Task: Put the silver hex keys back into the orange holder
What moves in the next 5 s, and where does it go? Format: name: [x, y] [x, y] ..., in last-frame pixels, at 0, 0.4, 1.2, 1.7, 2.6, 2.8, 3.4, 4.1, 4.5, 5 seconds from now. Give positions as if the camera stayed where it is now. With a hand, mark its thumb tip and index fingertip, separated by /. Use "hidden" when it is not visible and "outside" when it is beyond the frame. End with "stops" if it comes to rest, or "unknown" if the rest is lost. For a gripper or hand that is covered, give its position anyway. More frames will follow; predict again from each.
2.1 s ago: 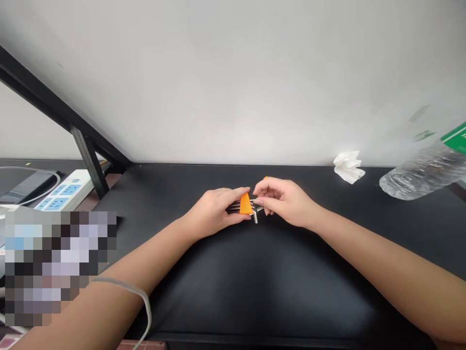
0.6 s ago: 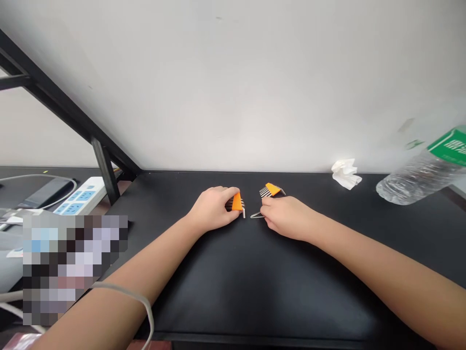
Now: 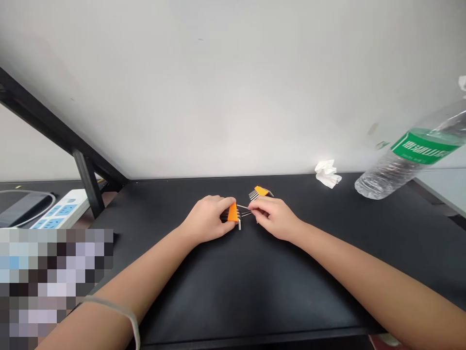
orange hex key holder: [233, 213] [233, 214] [244, 225] [235, 213] [236, 214] [236, 214] [243, 227] [234, 211] [238, 216] [238, 217]
silver hex key: [244, 207] [243, 209] [248, 220] hidden hidden hidden hidden hidden hidden hidden
left hand: [231, 219]/[234, 209] [231, 220]/[234, 211] [246, 230]/[247, 224] [233, 220]/[239, 208] [233, 221]/[241, 210] [232, 220]/[240, 211] [246, 234]/[248, 230] [231, 217]/[239, 205] [233, 223]/[243, 214] [234, 223]/[243, 215]
right hand: [257, 211]/[250, 214] [257, 212]/[247, 214] [244, 221]/[250, 211] [258, 214]/[258, 219] [257, 216]/[258, 221] [256, 213]/[256, 221] [246, 222]/[254, 215] [264, 219]/[266, 222] [261, 217]/[262, 220] [260, 215]/[261, 221]

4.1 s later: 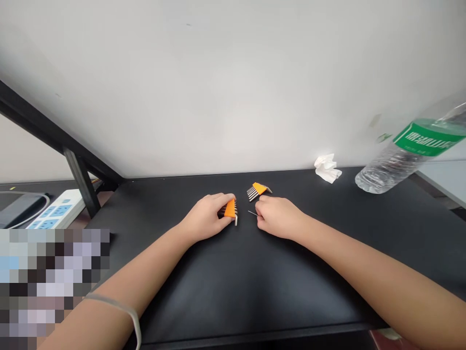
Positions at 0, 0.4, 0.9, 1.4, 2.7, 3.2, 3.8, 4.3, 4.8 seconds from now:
orange hex key holder: [230, 209] [234, 214] [234, 215] [234, 217] [216, 195] stops
orange hex key holder: [259, 188] [259, 188] [259, 188] [259, 188] [252, 203] [241, 212] stops
thin silver hex key: [253, 213] [245, 209] [245, 208] [244, 208] hidden hidden hidden hidden hidden
left hand: [228, 215]/[236, 203] [230, 222]/[240, 212] [231, 222]/[240, 213] [232, 223]/[240, 214] [220, 200]/[219, 184] [246, 223]/[238, 216] [241, 219]/[233, 216] [243, 219]/[236, 216] [244, 222]/[239, 217]
right hand: [262, 216]/[263, 219] [259, 215]/[259, 218] [258, 213]/[259, 219] [255, 211]/[256, 219] [262, 205]/[264, 208] [251, 213]/[254, 219] [257, 209]/[259, 217] [257, 214]/[245, 210] [255, 215]/[247, 216]

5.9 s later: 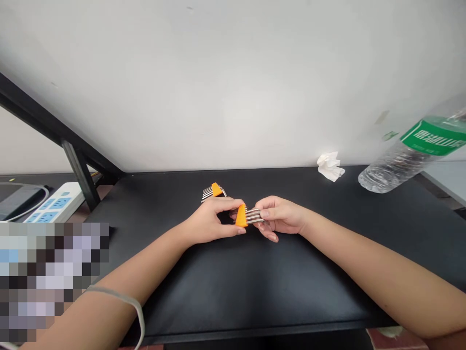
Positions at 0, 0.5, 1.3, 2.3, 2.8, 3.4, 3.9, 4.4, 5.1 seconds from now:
orange hex key holder: [241, 217] [241, 221] [230, 200] [232, 202] [232, 202] [243, 217] [240, 210] [236, 204] [236, 205]
bunch of large silver hex keys: [254, 216] [257, 223] [254, 195] [263, 203] [257, 209] stops
bunch of small silver hex keys: hidden hidden hidden hidden hidden [248, 207] [248, 201] [264, 193] [267, 198]
left hand: [245, 231]/[246, 217] [245, 239]/[244, 227] [233, 209]/[228, 205] [234, 212]/[228, 207] [235, 212]/[233, 201] [245, 230]/[250, 209] [245, 221]/[244, 209] [238, 214]/[238, 199] [238, 214]/[238, 199]
right hand: [262, 214]/[262, 222] [266, 222]/[262, 231] [263, 189]/[267, 199] [269, 194]/[285, 203] [271, 208]/[267, 207] [245, 210]/[248, 218] [250, 203]/[254, 211] [270, 189]/[273, 196] [275, 191]/[286, 198]

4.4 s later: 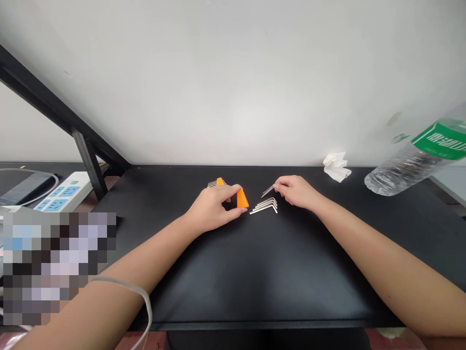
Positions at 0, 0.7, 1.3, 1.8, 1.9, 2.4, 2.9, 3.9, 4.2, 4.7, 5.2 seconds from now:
bunch of small silver hex keys: [269, 190] [272, 195] [265, 199] hidden hidden hidden hidden hidden hidden hidden hidden
large silver hex key: hidden hidden hidden hidden [260, 214] [254, 207] [253, 208] [251, 214] [251, 216] [250, 212] [242, 206]
left hand: [243, 209]/[243, 194] [243, 209]/[243, 194] [244, 210]/[243, 197] [237, 210]/[238, 198] [239, 214]/[238, 203] [242, 216]/[238, 205] [242, 216]/[238, 206] [244, 218]/[240, 206] [243, 215]/[240, 205] [241, 212]/[248, 193] [234, 205]/[241, 191]
right hand: [275, 186]/[278, 193] [280, 189]/[291, 196] [278, 196]/[273, 200] [271, 212]/[273, 216] [274, 214]/[277, 219] [267, 208]/[265, 213] [270, 206]/[260, 211] [261, 213]/[253, 218] [248, 216]/[253, 214] [252, 211]/[256, 220] [272, 202]/[273, 206]

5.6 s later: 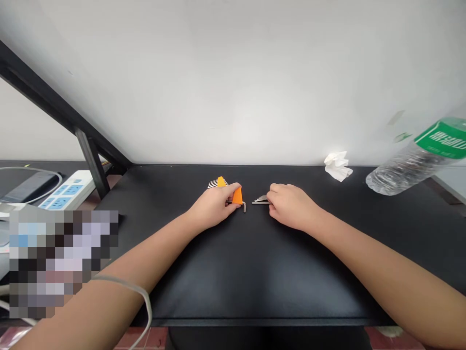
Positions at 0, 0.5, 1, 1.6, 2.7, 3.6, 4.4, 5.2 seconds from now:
orange hex key holder: [237, 196] [238, 198] [241, 200] [240, 200] [240, 201] [240, 202] [243, 205] [240, 202]
large silver hex key: [244, 205] [246, 208] [249, 209] [249, 208] [248, 210] [248, 210] [252, 215] [248, 211]
long silver hex key: [261, 203] [253, 201] [253, 199] [253, 198] [246, 204] hidden hidden hidden
medium silver hex key: hidden hidden hidden hidden [259, 199] [251, 202] [251, 209] hidden
left hand: [237, 205]/[242, 193] [239, 207]/[243, 194] [242, 211]/[242, 202] [242, 210]/[239, 204] [240, 209]/[241, 198] [240, 209]/[243, 198] [243, 213]/[244, 204] [241, 209]/[241, 200]
right hand: [275, 203]/[275, 208] [267, 202]/[265, 207] [267, 201]/[260, 208] [271, 200]/[262, 206] [269, 200]/[267, 204] [264, 204]/[261, 208] [257, 211]/[250, 212] [277, 206]/[277, 210]

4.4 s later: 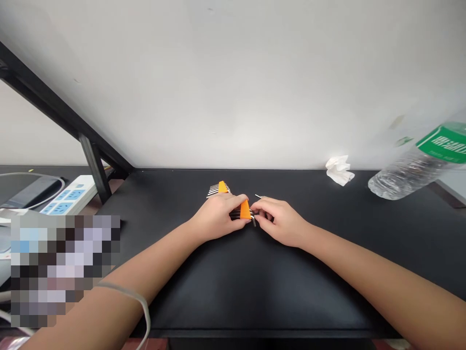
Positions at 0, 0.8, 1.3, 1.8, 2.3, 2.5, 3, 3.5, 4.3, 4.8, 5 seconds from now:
small silver hex key: hidden [265, 206] [263, 211] [253, 206] [254, 210] [253, 209] hidden hidden hidden hidden hidden
small silver hex key: hidden hidden hidden hidden hidden hidden [268, 202] [258, 204] [252, 207] [254, 209] hidden
right hand: [259, 217]/[252, 218] [279, 211]/[279, 215] [275, 216]/[274, 218] [270, 211]/[265, 214] [260, 211]/[255, 214] [258, 211]/[255, 212] [278, 205]/[279, 208] [270, 210]/[267, 213] [267, 213]/[262, 222] [258, 208]/[257, 213] [277, 202]/[276, 205]

